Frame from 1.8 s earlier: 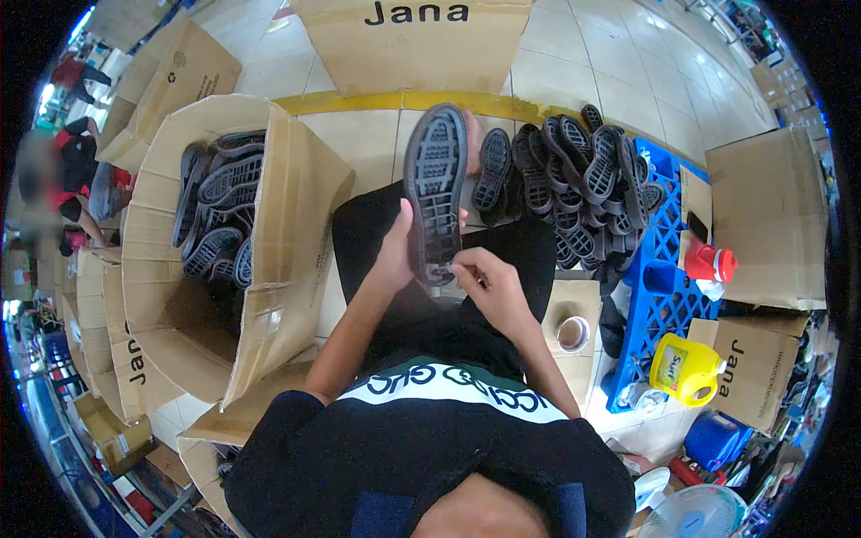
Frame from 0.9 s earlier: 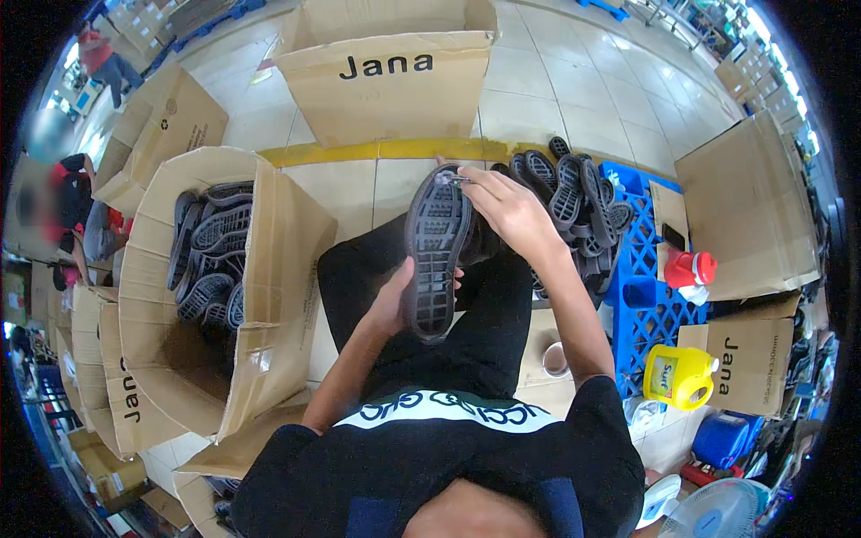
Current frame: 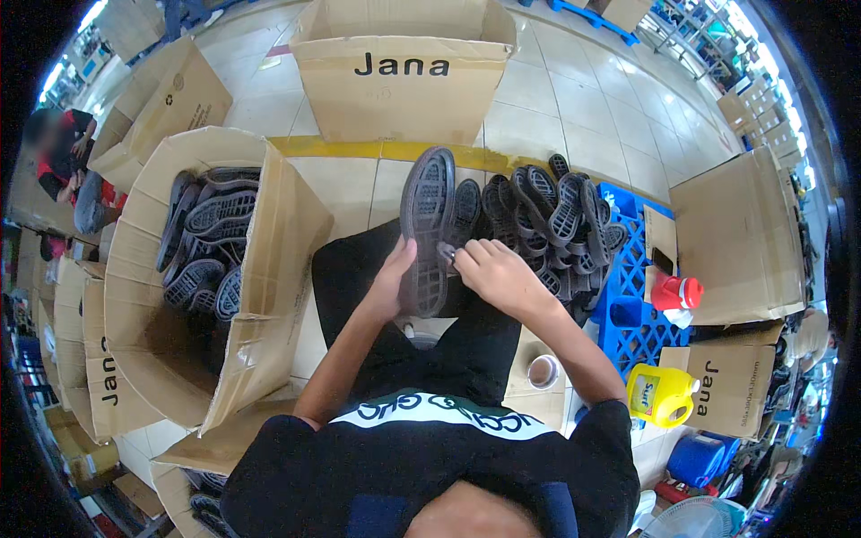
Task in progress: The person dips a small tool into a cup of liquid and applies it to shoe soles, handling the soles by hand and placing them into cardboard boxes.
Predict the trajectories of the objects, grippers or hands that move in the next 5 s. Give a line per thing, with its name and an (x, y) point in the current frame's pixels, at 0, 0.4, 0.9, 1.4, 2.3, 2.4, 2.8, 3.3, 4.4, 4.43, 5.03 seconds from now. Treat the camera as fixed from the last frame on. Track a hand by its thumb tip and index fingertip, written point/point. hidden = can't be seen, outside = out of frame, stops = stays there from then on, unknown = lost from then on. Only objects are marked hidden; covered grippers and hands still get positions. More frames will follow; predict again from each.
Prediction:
dark rubber shoe sole: (428, 231) (410, 204) (420, 219) (414, 220) (404, 225) (409, 224) (401, 222) (399, 230) (471, 217) stops
small metal applicator tool: (448, 253) (439, 289) (421, 217) (426, 220) (423, 305) (423, 270) (420, 288) (412, 260) (493, 278) (491, 278) (502, 275)
left hand: (411, 236)/(436, 230) (382, 211)/(428, 205) (390, 226)/(422, 217) (385, 228)/(424, 222) (378, 228)/(424, 224) (380, 229)/(427, 226) (371, 228)/(419, 226) (368, 234)/(413, 231) (449, 216)/(456, 220) (444, 220)/(445, 224) (173, 285)/(177, 267)
right hand: (468, 270)/(469, 262) (462, 305)/(463, 296) (440, 237)/(442, 222) (445, 232)/(444, 222) (445, 317)/(441, 307) (445, 289)/(442, 280) (443, 312)/(438, 301) (430, 287)/(426, 278) (505, 288)/(502, 290) (503, 287)/(500, 288) (513, 282)/(505, 279)

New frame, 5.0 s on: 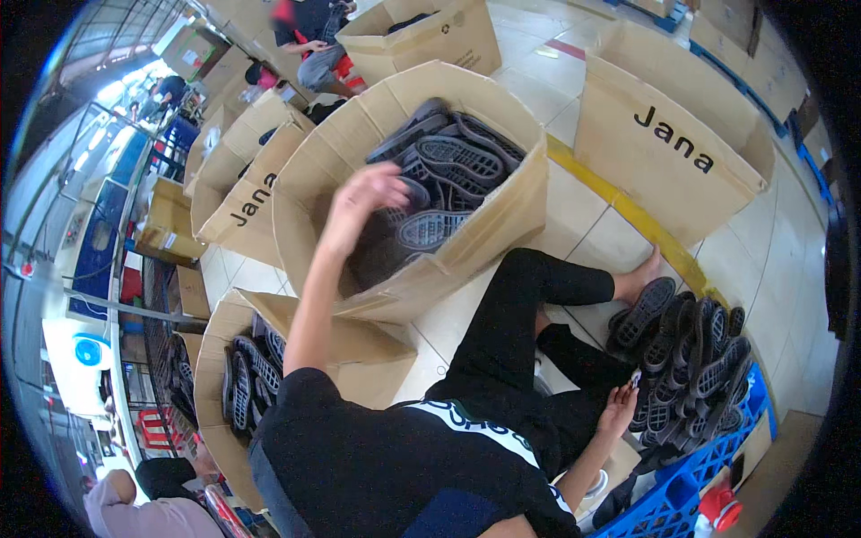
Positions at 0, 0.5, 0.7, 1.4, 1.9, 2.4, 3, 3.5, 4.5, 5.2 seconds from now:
dark rubber shoe sole: hidden hidden hidden (304, 134) (653, 342) (620, 337) (608, 353) (599, 349) (593, 351) (586, 341)
small metal applicator tool: (635, 379) (634, 378) (634, 376) (639, 381) (587, 483) (577, 476) (572, 493) (571, 496) stops
left hand: (384, 188)/(395, 175) (390, 212)/(398, 194) (387, 227)/(400, 205) (340, 150)/(342, 124) (622, 377)/(643, 345) (599, 364)/(607, 356) (596, 368)/(604, 368) (589, 363)/(593, 364) (584, 370)/(594, 365) (578, 358)/(592, 354)
right hand: (638, 392)/(634, 384) (635, 391)/(633, 383) (636, 392)/(634, 385) (635, 399)/(635, 384) (589, 490)/(585, 488) (579, 480)/(575, 481) (572, 501)/(568, 501) (573, 504)/(569, 504) stops

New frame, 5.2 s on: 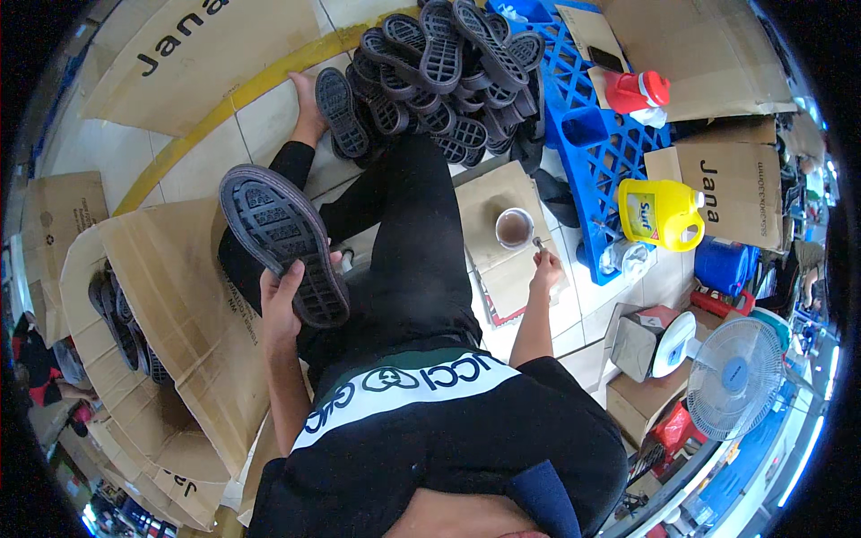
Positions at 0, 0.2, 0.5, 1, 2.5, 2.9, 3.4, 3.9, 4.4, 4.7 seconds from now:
dark rubber shoe sole: (284, 243) (285, 243) (289, 241) (310, 234) (238, 230) (239, 224) (260, 228) (265, 223) (259, 216) (235, 211)
small metal applicator tool: (538, 245) (538, 250) (547, 251) (497, 148) (276, 279) (289, 216) (190, 169) (222, 148) (288, 224) (313, 257)
left hand: (298, 260)/(307, 234) (299, 261)/(309, 235) (300, 258)/(309, 231) (277, 249)/(338, 236) (216, 251)/(264, 215) (211, 244)/(263, 205) (229, 248)/(289, 219) (240, 241)/(295, 214) (241, 231)/(281, 206) (216, 232)/(261, 197)
right hand: (546, 250)/(542, 252) (544, 251)/(542, 255) (550, 252)/(549, 255) (509, 162)/(498, 164) (293, 273)/(292, 263) (318, 219)/(316, 212) (224, 172)/(212, 162) (254, 156)/(245, 144) (328, 222)/(311, 215) (348, 250)/(336, 248)

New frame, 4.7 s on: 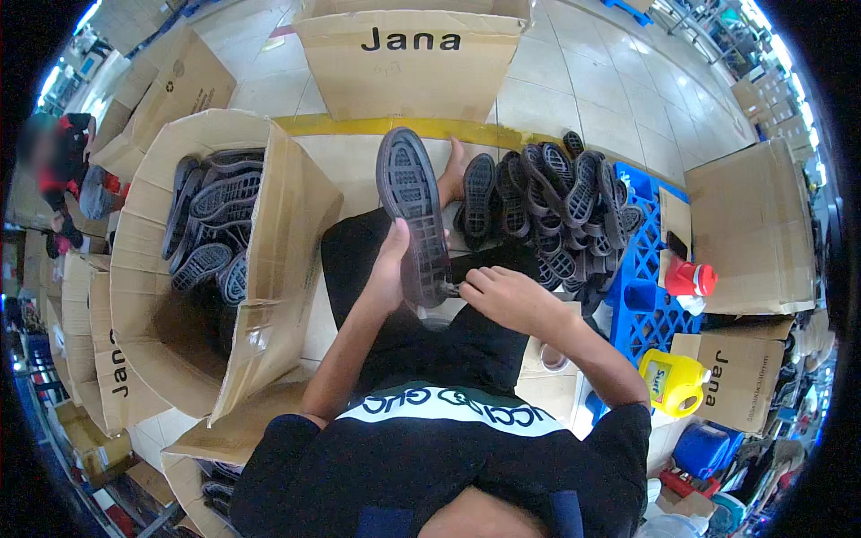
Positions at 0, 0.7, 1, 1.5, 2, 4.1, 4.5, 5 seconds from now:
dark rubber shoe sole: (416, 215) (419, 222) (398, 213) (407, 217) (412, 217) (491, 199) stops
dark rubber shoe sole: hidden hidden hidden hidden hidden (167, 260) (160, 274) (389, 295)
small metal applicator tool: (451, 288) (430, 229) (423, 279) (428, 231) (436, 259) (542, 302) (551, 360) (549, 360)
left hand: (394, 218)/(436, 220) (396, 227)/(435, 227) (374, 215)/(423, 214) (379, 219)/(427, 218) (386, 217)/(433, 219) (144, 260)/(139, 256) (84, 242)/(95, 221) (376, 215)/(384, 224)
right hand: (480, 298)/(474, 291) (452, 254)/(448, 237) (452, 309)/(441, 289) (455, 264)/(445, 245) (458, 294)/(452, 277) (547, 319)/(543, 314) (553, 357)/(551, 359) (553, 363)/(551, 365)

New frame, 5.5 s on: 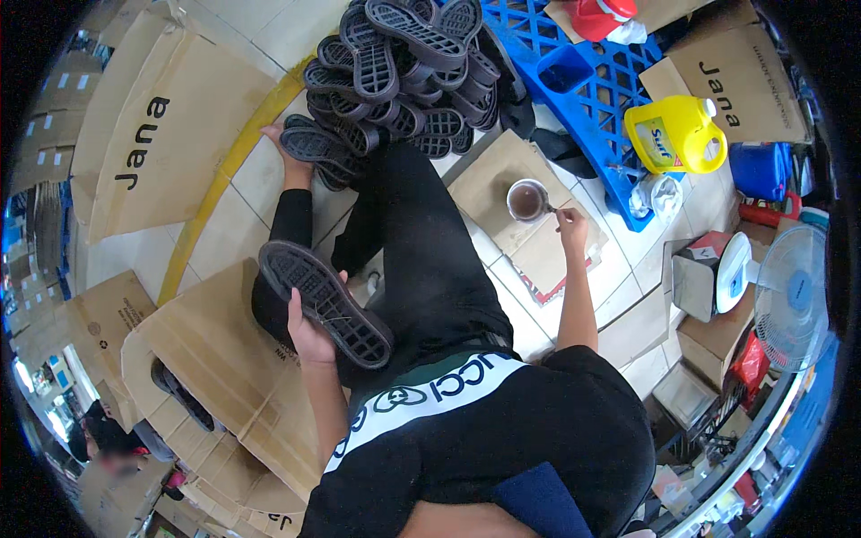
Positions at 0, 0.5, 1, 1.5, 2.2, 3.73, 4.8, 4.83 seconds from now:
dark rubber shoe sole: (326, 303) (326, 302) (327, 303) (328, 301) (327, 300) (281, 277) (234, 283) (233, 284)
small metal applicator tool: (549, 208) (549, 216) (551, 216) (553, 217) (557, 222) (237, 222) (298, 325) (298, 325)
left hand: (291, 289)/(318, 267) (293, 288)/(320, 267) (293, 289)/(319, 267) (297, 288)/(320, 266) (295, 287)/(322, 266) (271, 301)/(287, 259) (225, 304)/(240, 262) (223, 304)/(238, 263)
right hand: (559, 210)/(560, 212) (561, 218)/(557, 219) (560, 218)/(558, 220) (562, 220)/(559, 221) (565, 222)/(564, 224) (256, 209)/(255, 222) (307, 311)/(305, 307) (307, 308)/(305, 305)

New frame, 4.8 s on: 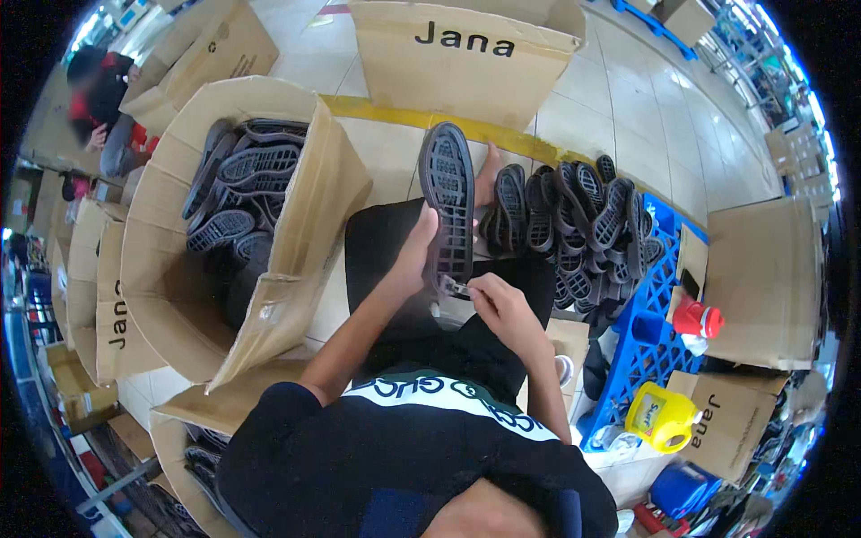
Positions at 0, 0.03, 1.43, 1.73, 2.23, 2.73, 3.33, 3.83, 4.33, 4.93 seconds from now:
dark rubber shoe sole: (447, 207) (445, 206) (444, 201) (433, 188) (426, 182) (434, 195) (436, 194) (461, 206) (509, 203) (525, 209)
small metal applicator tool: (455, 286) (456, 287) (474, 198) (463, 246) (438, 253) (450, 194) (464, 254) (488, 297) (537, 289) (551, 290)
left hand: (428, 207)/(460, 203) (427, 205)/(459, 202) (427, 204)/(456, 197) (418, 189)/(446, 179) (405, 188)/(441, 179) (412, 201)/(439, 188) (416, 197)/(456, 197) (443, 205)/(480, 208) (493, 196)/(501, 206) (281, 223)/(291, 193)
right hand: (479, 290)/(477, 286) (482, 289)/(480, 285) (500, 227)/(492, 207) (497, 272)/(485, 250) (457, 262)/(457, 253) (467, 215)/(471, 204) (491, 282)/(488, 265) (509, 319)/(507, 305) (542, 304)/(537, 302) (555, 306)/(551, 300)

